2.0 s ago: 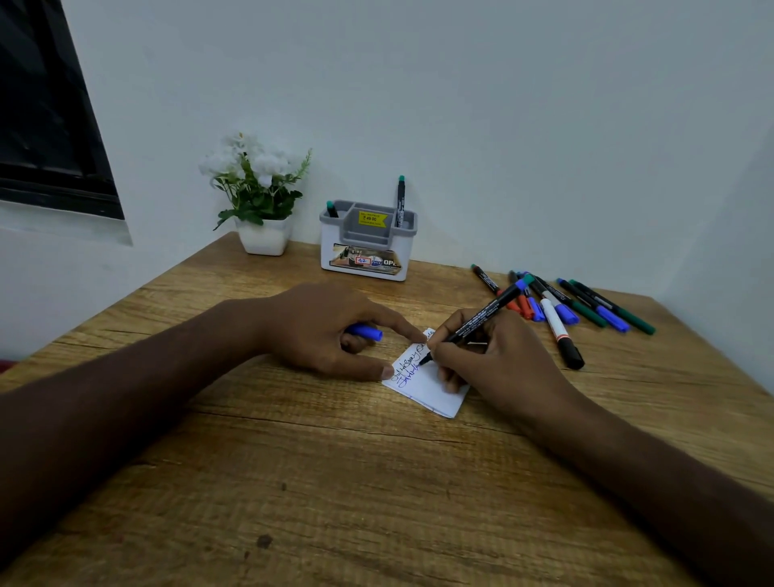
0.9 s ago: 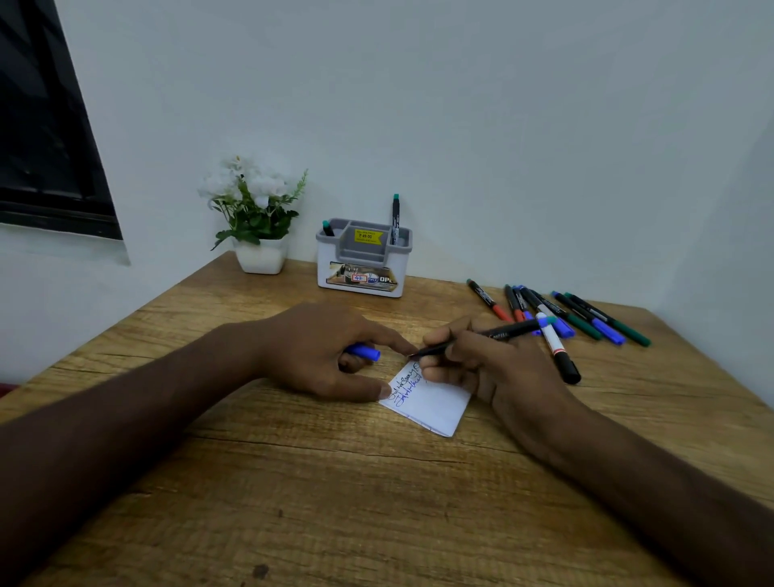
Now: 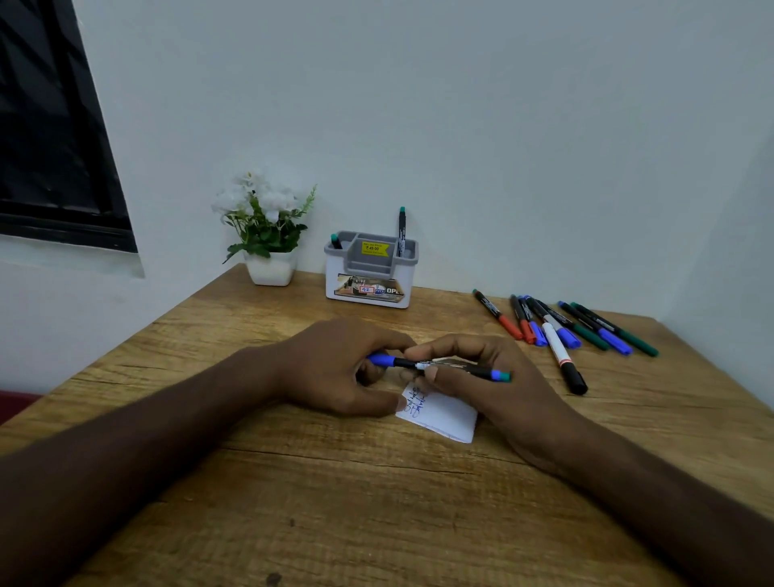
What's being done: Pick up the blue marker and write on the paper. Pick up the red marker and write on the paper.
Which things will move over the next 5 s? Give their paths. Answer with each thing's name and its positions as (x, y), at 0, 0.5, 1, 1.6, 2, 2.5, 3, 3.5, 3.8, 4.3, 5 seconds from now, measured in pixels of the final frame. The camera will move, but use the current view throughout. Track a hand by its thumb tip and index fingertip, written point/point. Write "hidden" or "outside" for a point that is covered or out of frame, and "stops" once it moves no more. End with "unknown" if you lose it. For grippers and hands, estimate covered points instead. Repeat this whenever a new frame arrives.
small folded white paper: (440, 414) (446, 413) (448, 411) (453, 409) (455, 409) (445, 408) (459, 400) (455, 401) (451, 400) (440, 411) (446, 395)
slim blue marker with black barrel: (445, 369) (449, 367) (367, 276) (396, 189) (413, 235) (411, 241) stops
blue marker cap: (381, 359) (399, 365) (362, 323) (407, 224) hidden hidden hidden hidden hidden hidden hidden
red marker with black barrel: (497, 315) (497, 315) (497, 315) (497, 315) (497, 315) (497, 315) (491, 305) (482, 328) (485, 305) (469, 349) (516, 316)
red marker cap: (510, 327) (510, 327) (510, 327) (510, 327) (510, 327) (510, 327) hidden hidden hidden (414, 359) (400, 350)
left hand: (409, 397)/(419, 371) (423, 384)/(437, 345) (377, 274)/(379, 317) (403, 182)/(406, 209) (416, 201)/(393, 232) (419, 372)/(440, 370) (424, 397)/(447, 374) (421, 393)/(443, 371) (419, 400)/(444, 340) (424, 360)/(415, 372) (422, 388)/(407, 377)
right hand: (430, 369)/(415, 357) (421, 364)/(421, 365) (425, 403)/(416, 412) (418, 413)/(409, 404) (422, 415)/(414, 406) (440, 401)/(424, 389) (500, 334)/(502, 332) (505, 337)/(495, 330) (495, 322)/(485, 308) (449, 351)/(434, 343) (522, 289)/(477, 318)

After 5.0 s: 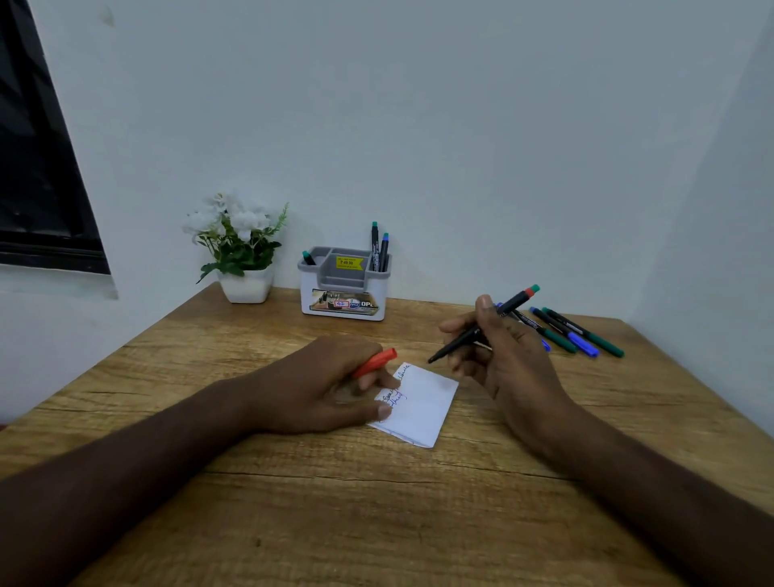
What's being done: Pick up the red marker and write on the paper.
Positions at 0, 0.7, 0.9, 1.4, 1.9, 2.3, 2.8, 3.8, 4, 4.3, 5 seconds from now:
red marker with black barrel: (484, 324) (454, 347) (451, 349) (452, 350) (456, 344) (457, 344) (457, 344) (462, 340) (464, 338) stops
left hand: (391, 400)/(379, 389) (391, 415)/(384, 388) (388, 414)/(379, 387) (391, 414)/(383, 389) (390, 413)/(383, 392) (390, 413)/(378, 391) (391, 412)/(381, 391) (390, 413)/(391, 386) (389, 411)/(405, 380) (391, 409)/(408, 376) (388, 396)/(392, 371)
right hand: (483, 299)/(444, 328) (422, 369)/(420, 369) (417, 367)/(416, 371) (420, 369)/(419, 377) (423, 365)/(420, 369) (423, 365)/(420, 369) (425, 364)/(422, 366) (431, 358)/(429, 358) (433, 356)/(429, 356) (431, 358)/(429, 359) (447, 341)/(436, 342)

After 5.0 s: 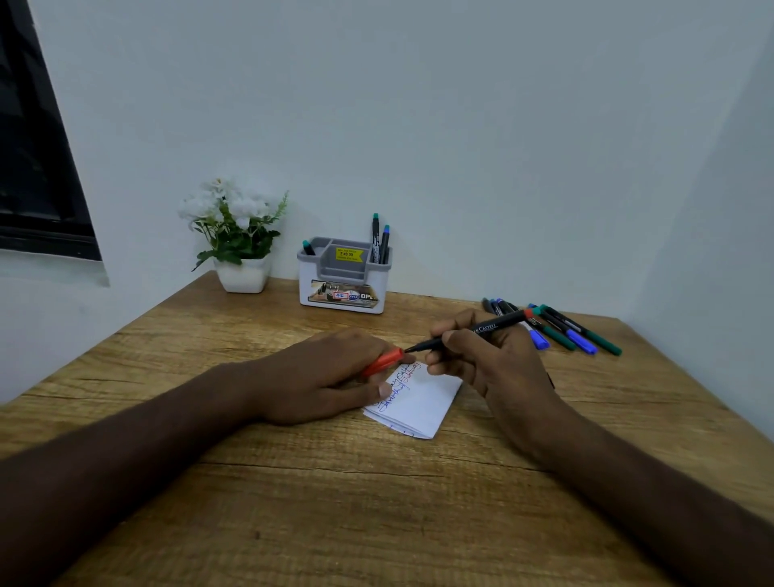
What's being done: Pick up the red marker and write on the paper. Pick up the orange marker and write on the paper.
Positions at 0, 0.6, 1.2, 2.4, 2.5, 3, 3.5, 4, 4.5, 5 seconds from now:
red marker with black barrel: (472, 332) (434, 358) (416, 348) (312, 249) stops
orange-red marker with black barrel: (489, 307) (489, 307) (489, 307) (489, 307) (489, 307) (496, 307) (464, 331) (607, 319) (516, 294) (442, 304)
orange-red marker cap: hidden (503, 333) (503, 333) hidden hidden hidden hidden hidden hidden (389, 337)
slim blue marker with black barrel: (565, 330) (565, 330) (565, 330) (565, 330) (565, 330) (565, 330) (565, 330) (565, 330) (488, 322) hidden
green marker: (582, 329) (582, 329) (582, 329) (582, 329) (582, 329) (582, 329) (582, 329) (582, 329) (498, 324) (498, 324)
left hand: (389, 389)/(392, 364) (389, 379)/(390, 375) (392, 389)/(391, 373) (374, 392)/(414, 362) (375, 392)/(414, 362) (367, 394)/(415, 385) (370, 389)/(414, 385) (371, 398)/(416, 390) (369, 399)/(417, 389) (401, 360)/(417, 356)
right hand: (449, 335)/(438, 336) (404, 366)/(402, 356) (408, 345)/(392, 357) (371, 217)/(373, 229) (405, 258)/(405, 266) (489, 332)/(485, 336) (470, 341)/(460, 332) (602, 330)/(614, 335) (511, 308)/(519, 311) (417, 298)/(402, 319)

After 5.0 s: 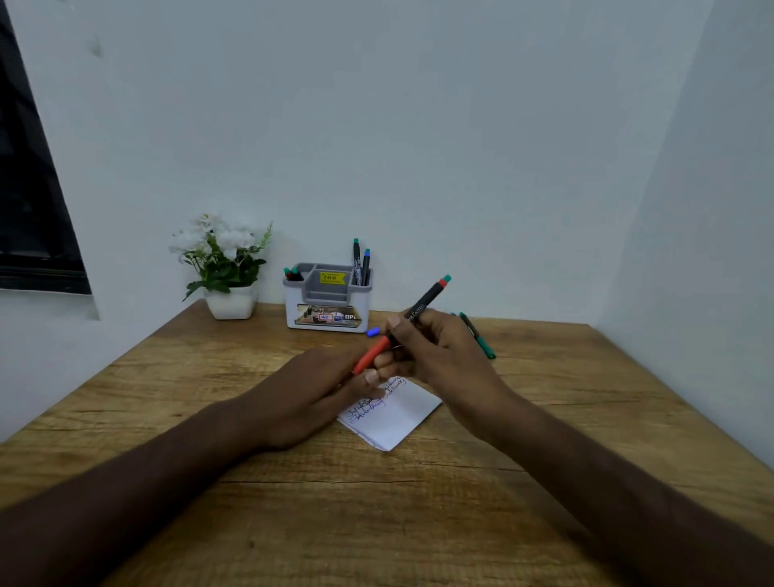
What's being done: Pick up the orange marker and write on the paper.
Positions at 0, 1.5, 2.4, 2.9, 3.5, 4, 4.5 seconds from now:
small folded white paper: (389, 414) (389, 414) (384, 410) (377, 417) stops
orange-red marker with black barrel: (403, 324) (392, 335) (421, 341) (411, 377) (403, 384) stops
orange-red marker cap: (370, 355) (359, 353) (349, 354) (349, 355) (352, 361) stops
left hand: (381, 375)/(396, 371) (358, 355)/(384, 338) (365, 409)/(358, 374) (362, 403)/(359, 372) (363, 404)/(362, 378) stops
right hand: (393, 317)/(381, 337) (389, 330)/(368, 337) (403, 357)/(394, 355) (391, 403)/(383, 403) (386, 403)/(382, 406) (388, 402)/(384, 406) (387, 398)/(384, 401)

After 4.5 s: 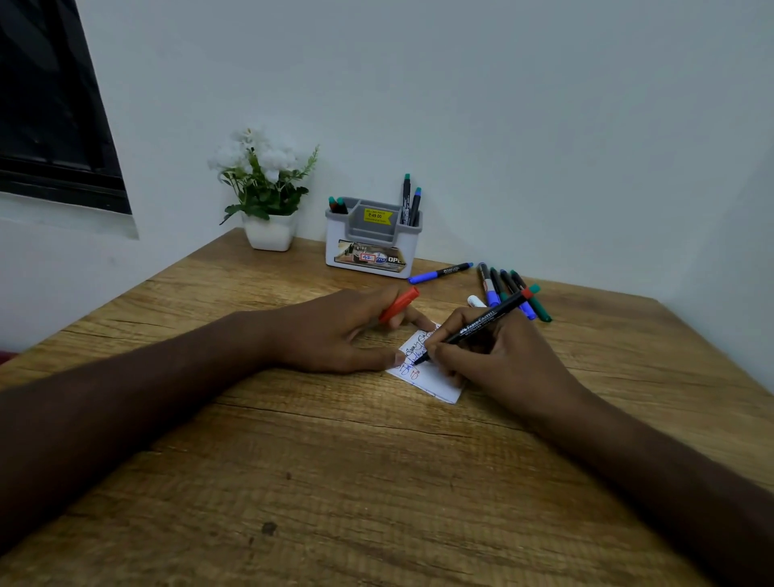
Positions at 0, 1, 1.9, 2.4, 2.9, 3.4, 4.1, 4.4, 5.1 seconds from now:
orange-red marker with black barrel: (476, 324) (486, 322) (488, 319) (492, 317) (496, 315) (516, 306) (474, 318) (473, 311) (485, 207)
orange-red marker cap: (399, 304) (398, 304) (399, 304) (399, 304) (405, 309) (407, 318) (414, 322) (419, 322) (445, 245)
left hand: (406, 351)/(411, 324) (406, 351)/(413, 325) (406, 351)/(409, 326) (405, 353)/(407, 328) (406, 355)/(399, 335) (418, 338)/(403, 343) (417, 330)/(408, 340) (418, 326)/(417, 336) (401, 349)/(443, 333)
right hand: (434, 347)/(432, 349) (441, 342)/(440, 347) (445, 339)/(442, 341) (449, 337)/(447, 340) (453, 336)/(452, 339) (477, 309)/(472, 307) (456, 327)/(446, 313) (449, 319)/(442, 307) (474, 212)/(509, 173)

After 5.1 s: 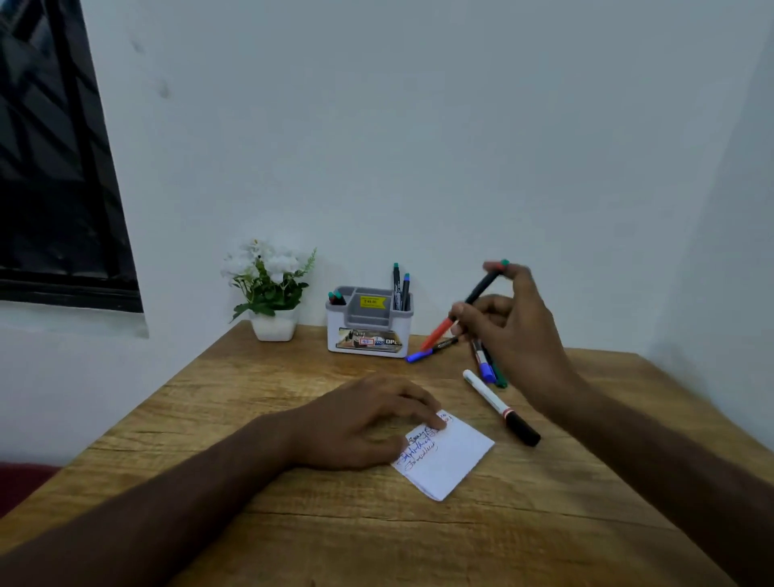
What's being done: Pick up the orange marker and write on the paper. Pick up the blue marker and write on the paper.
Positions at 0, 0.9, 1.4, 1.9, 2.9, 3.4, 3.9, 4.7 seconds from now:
small folded white paper: (445, 456) (443, 455) (442, 452) (429, 456) (421, 449) (418, 446) (427, 458) (427, 457)
orange-red marker with black barrel: (466, 305) (335, 293) stops
slim blue marker with black barrel: (434, 349) (434, 349) (422, 354) (456, 415) (498, 397) (511, 364) (479, 399) (476, 399)
blue marker cap: (418, 356) (418, 356) (411, 358) (439, 417) (409, 385) (388, 390) (400, 396) (399, 398)
left hand: (406, 436)/(444, 416) (403, 440)/(443, 415) (397, 438)/(432, 424) (431, 405)/(419, 420) (416, 388)/(411, 403) (396, 447)/(399, 406) (417, 463)/(405, 415) (417, 461)/(406, 416)
right hand: (458, 305)/(483, 269) (359, 260)/(357, 260) (419, 351)/(410, 343) (451, 415)/(441, 410) (498, 370)/(463, 366) (473, 365)/(446, 368) (439, 418)/(435, 417) (441, 416)/(439, 419)

